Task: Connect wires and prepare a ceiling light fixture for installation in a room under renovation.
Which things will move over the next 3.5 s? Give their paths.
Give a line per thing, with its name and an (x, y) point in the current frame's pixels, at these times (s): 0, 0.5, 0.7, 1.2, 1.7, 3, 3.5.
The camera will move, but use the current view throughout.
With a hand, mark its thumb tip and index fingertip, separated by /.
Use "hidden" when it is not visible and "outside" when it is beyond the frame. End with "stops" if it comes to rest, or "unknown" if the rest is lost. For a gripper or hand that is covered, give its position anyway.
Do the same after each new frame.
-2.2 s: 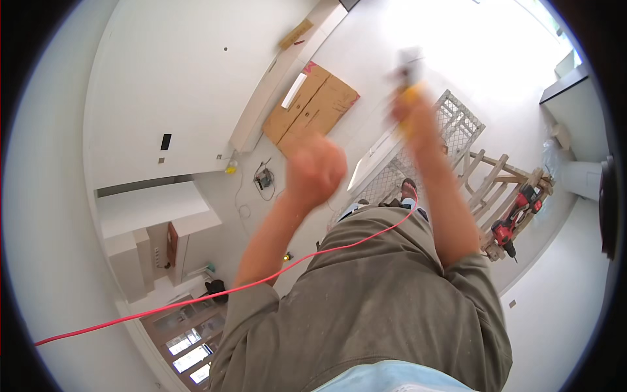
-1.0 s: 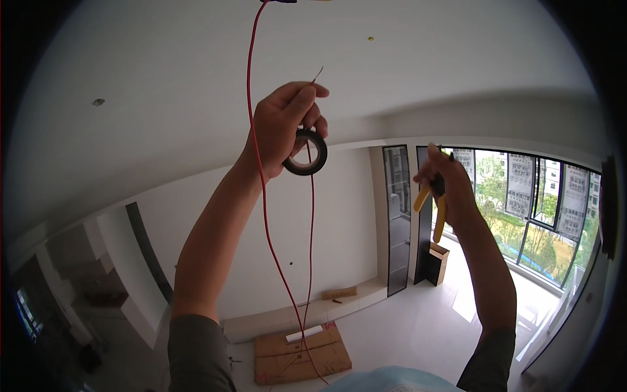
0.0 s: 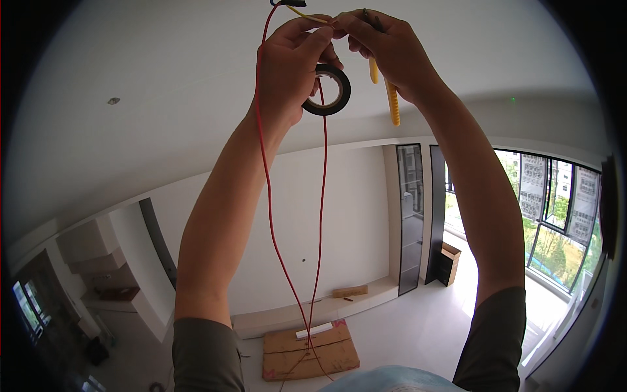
yellow-handled wire stripper: (380, 61) (380, 55) (383, 55) (385, 51) (372, 60) hidden (358, 60)
black electrical tape roll: (324, 90) (329, 86) (319, 82) (314, 72) (312, 74) (293, 76) (293, 76)
red wire with stripped end: (323, 201) (336, 205) (329, 208) (321, 202) (318, 202) (300, 200) (298, 199)
left hand: (330, 29)/(333, 28) (323, 21)/(334, 25) (316, 16)/(327, 21) (313, 17)/(320, 24) (316, 23)/(323, 32) (306, 26)/(312, 35) (310, 18)/(321, 28)
right hand: (342, 21)/(333, 28) (335, 6)/(334, 18) (332, 5)/(332, 18) (329, 10)/(338, 22) (327, 21)/(333, 31) (324, 55)/(328, 41) (319, 20)/(318, 37)

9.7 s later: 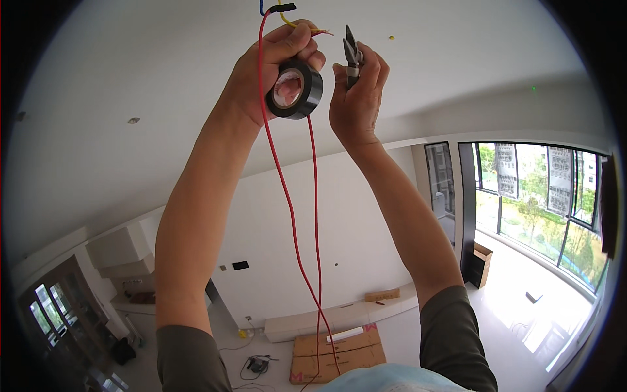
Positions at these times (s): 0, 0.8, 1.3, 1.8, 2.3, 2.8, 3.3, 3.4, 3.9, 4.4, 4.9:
black electrical tape roll: (294, 89) (290, 94) (289, 95) (300, 89) (302, 89) (295, 92) (304, 91) (308, 89) (301, 91) stops
grey-handled needle-nose pliers: (352, 61) (349, 92) (361, 75) (357, 76) (340, 54) (348, 77) (382, 88) (380, 81) (355, 59) (353, 53) (361, 67)
red wire with stripped end: (317, 216) (305, 217) (305, 216) (326, 223) (326, 218) (303, 219) (322, 218) (334, 220) (322, 212) (325, 212) (286, 210)
left hand: (306, 23)/(320, 35) (306, 35)/(314, 46) (304, 37)/(307, 49) (313, 24)/(323, 36) (313, 25)/(323, 34) (313, 40)/(313, 49) (317, 30)/(321, 43) (318, 29)/(324, 41) (314, 31)/(319, 42) (319, 33)/(324, 41) (313, 29)/(300, 31)
right hand: (339, 69)/(357, 48) (342, 95)/(335, 121) (349, 82)/(361, 110) (350, 84)/(360, 67) (330, 62)/(345, 46) (338, 86)/(355, 107) (370, 103)/(368, 108) (369, 92)/(371, 95) (348, 64)/(358, 50) (345, 58)/(357, 45) (352, 74)/(370, 83)

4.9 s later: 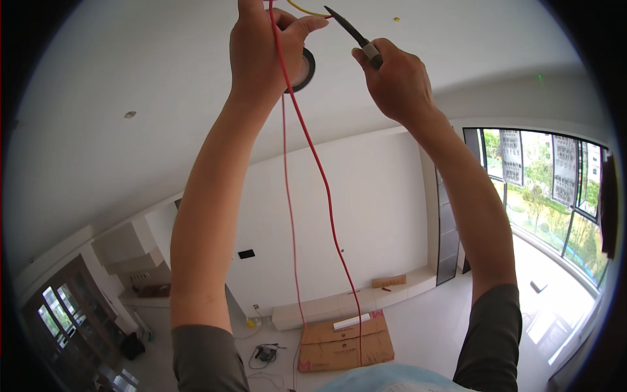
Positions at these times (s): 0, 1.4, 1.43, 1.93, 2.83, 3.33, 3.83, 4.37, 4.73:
grey-handled needle-nose pliers: (366, 47) (361, 52) (360, 53) (371, 65) (360, 59) (360, 46) (356, 58) (354, 44) (358, 44)
red wire with stripped end: (290, 201) (269, 200) (269, 200) (277, 201) (289, 203) (281, 206) stops
left hand: (313, 6)/(298, 9) (328, 19)/(317, 14) (325, 15)/(315, 17) (323, 11)/(313, 20) (323, 5)/(322, 13) (320, 7)/(307, 23) (319, 9)/(304, 28) stops
right hand: (357, 54)/(376, 64) (348, 61)/(359, 85) (347, 61)/(360, 84) (361, 65)/(349, 91) (366, 45)/(345, 77) (343, 58)/(362, 77) (345, 70)/(353, 87) (345, 53)/(356, 65) (351, 52)/(362, 61)

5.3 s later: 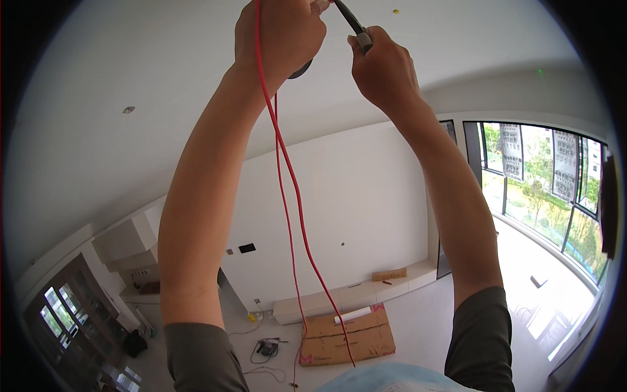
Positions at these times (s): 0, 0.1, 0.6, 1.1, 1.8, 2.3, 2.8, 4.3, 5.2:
black electrical tape roll: (303, 70) (304, 69) (301, 66) (293, 75) (308, 69) (296, 94) hidden (249, 280) (247, 287)
grey-handled needle-nose pliers: (361, 35) (358, 34) (351, 40) (344, 36) (350, 37) (428, 137) outside hidden hidden
red wire with stripped end: (284, 201) (285, 201) (284, 201) (284, 198) (293, 198) (308, 202) (314, 366) stops
left hand: (318, 2)/(305, 22) outside/(309, 19) (324, 6)/outside outside/(312, 5) (318, 2)/(312, 12) (307, 36)/(284, 15) (267, 149)/(289, 156) (261, 272)/(262, 273) (259, 278)/(259, 279)
right hand: (352, 43)/(363, 50) (347, 40)/(359, 51) (329, 45)/(348, 71) (335, 48)/(352, 74) (337, 45)/(353, 70) (414, 145)/(413, 158) outside unknown

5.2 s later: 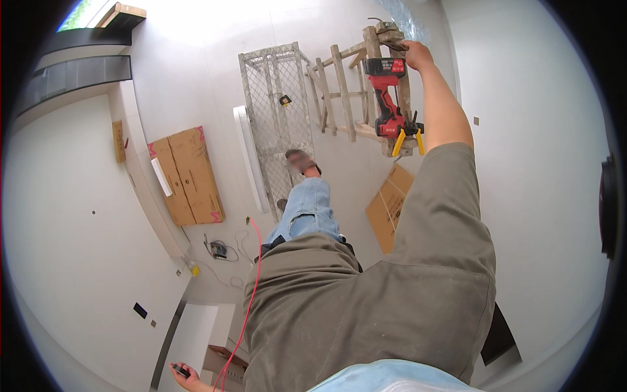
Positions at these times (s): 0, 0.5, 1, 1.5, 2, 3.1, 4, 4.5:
black electrical tape roll: (181, 370) (181, 370) (162, 337) (143, 320) (151, 352) (139, 356) (136, 348) (133, 358)
left hand: (168, 365)/(168, 362) (167, 364)/(168, 360) (139, 326)/(138, 317) (103, 320)/(102, 305) (106, 346)/(95, 331) (128, 370)/(115, 376) (128, 353)/(119, 368) (115, 372)/(103, 376)
right hand: (404, 55)/(397, 42) (394, 51)/(386, 43) (361, 45)/(361, 48) (155, 315)/(144, 308) (155, 339)/(143, 346) (141, 335)/(138, 330) (138, 330)/(137, 328) (119, 327)/(128, 332)

